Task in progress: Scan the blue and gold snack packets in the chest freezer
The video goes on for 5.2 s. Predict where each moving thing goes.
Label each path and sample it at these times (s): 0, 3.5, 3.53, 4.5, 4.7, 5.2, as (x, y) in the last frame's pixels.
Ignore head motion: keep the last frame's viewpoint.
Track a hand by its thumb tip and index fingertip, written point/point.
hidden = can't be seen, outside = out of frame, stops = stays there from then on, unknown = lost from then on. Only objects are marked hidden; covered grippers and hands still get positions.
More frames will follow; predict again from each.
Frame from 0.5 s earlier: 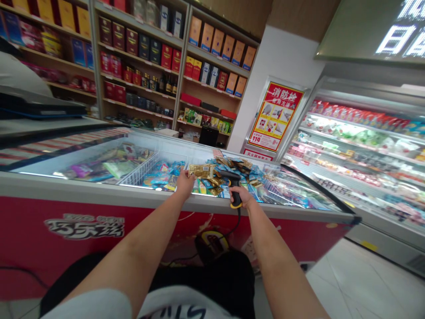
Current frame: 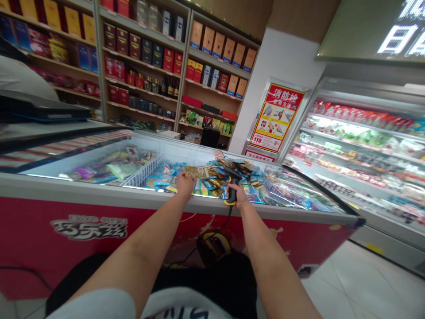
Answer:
black and yellow barcode scanner: (232, 184) (218, 188) (218, 188) (223, 187) (229, 187) (237, 189)
gold snack packet: (196, 172) (165, 173) stops
right hand: (229, 184)/(228, 183) (211, 189)/(214, 189) (211, 189)/(214, 190) (217, 187)/(218, 186) (223, 187)/(224, 186) (231, 188)/(231, 188)

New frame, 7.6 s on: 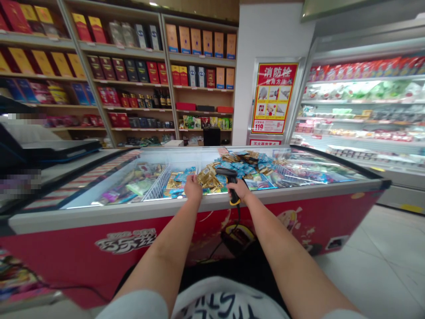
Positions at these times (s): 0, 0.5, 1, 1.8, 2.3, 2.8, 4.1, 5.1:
gold snack packet: (205, 178) (205, 178) (180, 172) (161, 179) stops
gold snack packet: hidden hidden (207, 180) (205, 178) (204, 179) (204, 179) (174, 177) (167, 182)
blue snack packet: hidden hidden hidden hidden hidden hidden (203, 184) (205, 175)
left hand: (195, 176)/(196, 177) (194, 177)/(196, 177) (186, 181)/(186, 176) (202, 182)/(199, 183) (196, 178)/(196, 178) (196, 178)/(197, 178) (177, 179)/(170, 176) (202, 182)/(200, 178)

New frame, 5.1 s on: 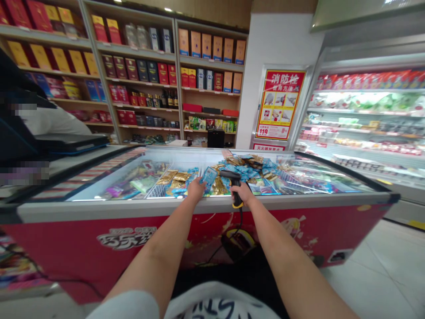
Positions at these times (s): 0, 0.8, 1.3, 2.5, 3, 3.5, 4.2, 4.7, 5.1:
black and yellow barcode scanner: (236, 186) (233, 186) (233, 187) (234, 186) (233, 185) (233, 185) (231, 188) (238, 182) (244, 179)
blue snack packet: (209, 176) (210, 179) (209, 178) (185, 174) (185, 174) (185, 174) (185, 174) hidden hidden
gold snack packet: (218, 185) (218, 185) (218, 185) (215, 185) (207, 178) (206, 180) (205, 181) (185, 171) (177, 173)
left hand: (206, 183)/(204, 179) (205, 183)/(205, 180) (205, 183)/(206, 180) (219, 188)/(211, 183) (199, 180)/(198, 176) (202, 181)/(201, 179) (201, 181)/(199, 178) (180, 173)/(174, 171) (184, 177)/(178, 173)
right hand: (230, 189)/(231, 187) (228, 189)/(229, 188) (228, 190)/(230, 190) (228, 188)/(230, 189) (226, 188)/(225, 184) (228, 187)/(228, 187) (226, 191)/(227, 190) (233, 183)/(233, 185) (240, 179)/(241, 181)

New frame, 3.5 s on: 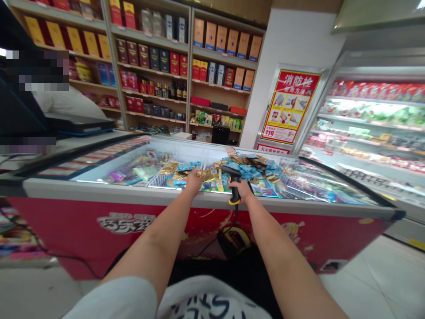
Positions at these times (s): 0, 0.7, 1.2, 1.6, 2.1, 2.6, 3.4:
black and yellow barcode scanner: (235, 183) (233, 185) (241, 180) (247, 177) (246, 178) (247, 177) (235, 185)
gold snack packet: (209, 175) (207, 176) (188, 163) (180, 165) stops
blue snack packet: hidden hidden hidden (231, 167) (234, 167) (227, 164) (211, 170)
left hand: (204, 175)/(203, 173) (204, 175)/(202, 172) (184, 165)/(177, 162) (186, 169)/(181, 165) (233, 172)/(231, 169) (220, 168)/(219, 167) (204, 175)/(206, 175)
right hand: (230, 184)/(230, 184) (228, 187)/(229, 187) (236, 181)/(236, 182) (243, 177)/(244, 179) (243, 177)/(243, 178) (242, 176)/(243, 178) (229, 186)/(231, 187)

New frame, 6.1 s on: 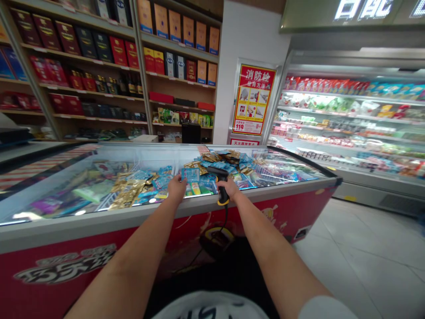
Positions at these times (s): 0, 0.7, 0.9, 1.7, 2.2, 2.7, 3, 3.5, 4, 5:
black and yellow barcode scanner: (222, 183) (221, 185) (222, 185) (222, 185) (221, 185) (220, 185) (222, 185) (220, 185) (214, 186) (218, 184)
blue snack packet: (191, 175) (191, 174) (191, 174) (173, 177) (165, 174) (162, 177) (162, 177) (162, 177) (162, 177) hidden
gold snack packet: (193, 164) (193, 164) (193, 164) (193, 164) (193, 164) (193, 168) (191, 168) (182, 175) (182, 177) hidden
left hand: (185, 179)/(185, 177) (186, 179)/(186, 178) (186, 179)/(186, 177) (171, 181)/(161, 175) (178, 179)/(171, 172) (201, 171)/(196, 173) (192, 171)/(189, 172) (176, 181)/(176, 179) (174, 181)/(174, 179) unknown
right hand: (216, 184)/(216, 184) (215, 186)/(217, 187) (215, 187)/(217, 187) (215, 187)/(217, 188) (215, 186)/(216, 186) (214, 187)/(215, 185) (215, 187)/(216, 186) (215, 186)/(214, 185) (208, 188)/(209, 189) (212, 186)/(213, 187)

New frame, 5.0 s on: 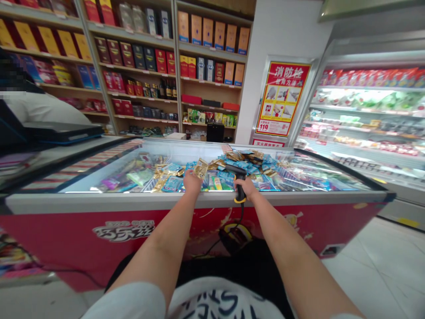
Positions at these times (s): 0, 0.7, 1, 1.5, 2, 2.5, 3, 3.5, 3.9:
gold snack packet: hidden (193, 168) (193, 168) (193, 168) (193, 168) (193, 168) (193, 168) (192, 168) (181, 165)
blue snack packet: hidden (224, 176) (225, 176) (211, 168) (214, 169) (215, 171) (215, 171) (203, 176) (192, 167)

